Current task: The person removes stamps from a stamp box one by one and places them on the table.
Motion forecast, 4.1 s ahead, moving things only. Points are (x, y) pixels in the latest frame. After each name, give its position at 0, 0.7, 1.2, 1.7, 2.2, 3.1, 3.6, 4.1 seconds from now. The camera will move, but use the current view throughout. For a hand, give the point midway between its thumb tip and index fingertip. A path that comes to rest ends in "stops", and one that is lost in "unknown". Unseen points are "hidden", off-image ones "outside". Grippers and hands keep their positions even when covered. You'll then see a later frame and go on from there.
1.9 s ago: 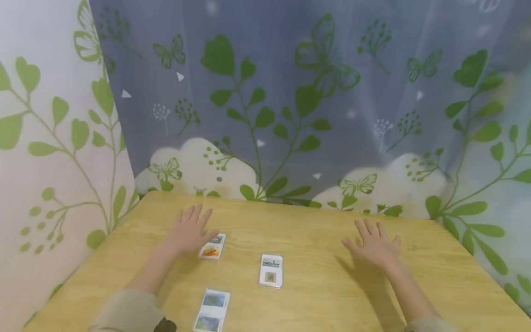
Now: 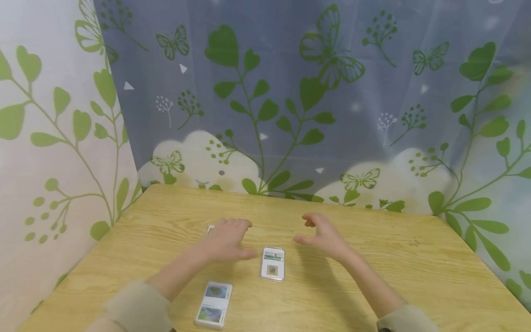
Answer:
left hand: (255, 236) (268, 256) unknown
right hand: (297, 224) (283, 244) (278, 253) (272, 257) (271, 257) (273, 253) (270, 262) (272, 261)

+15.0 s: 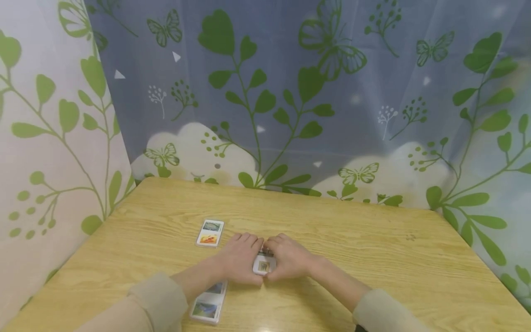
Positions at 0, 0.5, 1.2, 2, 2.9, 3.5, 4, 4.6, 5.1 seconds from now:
clear plastic box lid: (265, 260) (265, 261) (266, 260) (266, 260) (266, 260) (266, 260) (266, 259) (267, 258) (279, 251)
right hand: (264, 257) (264, 258) (264, 257) (264, 257) (264, 255) (265, 255) (266, 255) (270, 253) (284, 244)

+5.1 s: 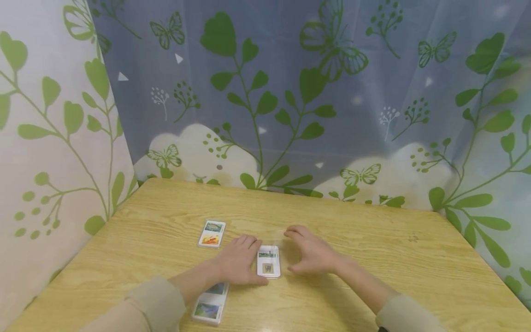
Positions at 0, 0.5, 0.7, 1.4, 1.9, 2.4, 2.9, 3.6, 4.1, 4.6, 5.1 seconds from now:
clear plastic box lid: (280, 252) (296, 243) (301, 239) (317, 239) stops
right hand: (286, 245) (297, 236) (302, 235) (315, 236) (314, 228) (306, 222) (291, 224) (279, 232) (277, 238) stops

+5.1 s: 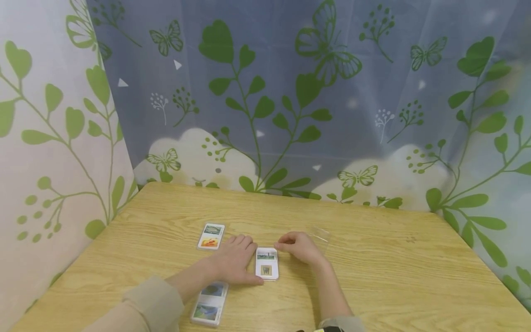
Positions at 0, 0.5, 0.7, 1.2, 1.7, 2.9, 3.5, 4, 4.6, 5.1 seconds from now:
green and white landscape stamp: (266, 255) (266, 255) (266, 256) (267, 255) (268, 254) (275, 238) (275, 225) (275, 230) (280, 231) (281, 232)
right hand: (276, 240) (273, 247) (273, 249) (274, 250) (276, 250) (285, 233) (284, 221) (284, 226) (289, 226) (290, 226)

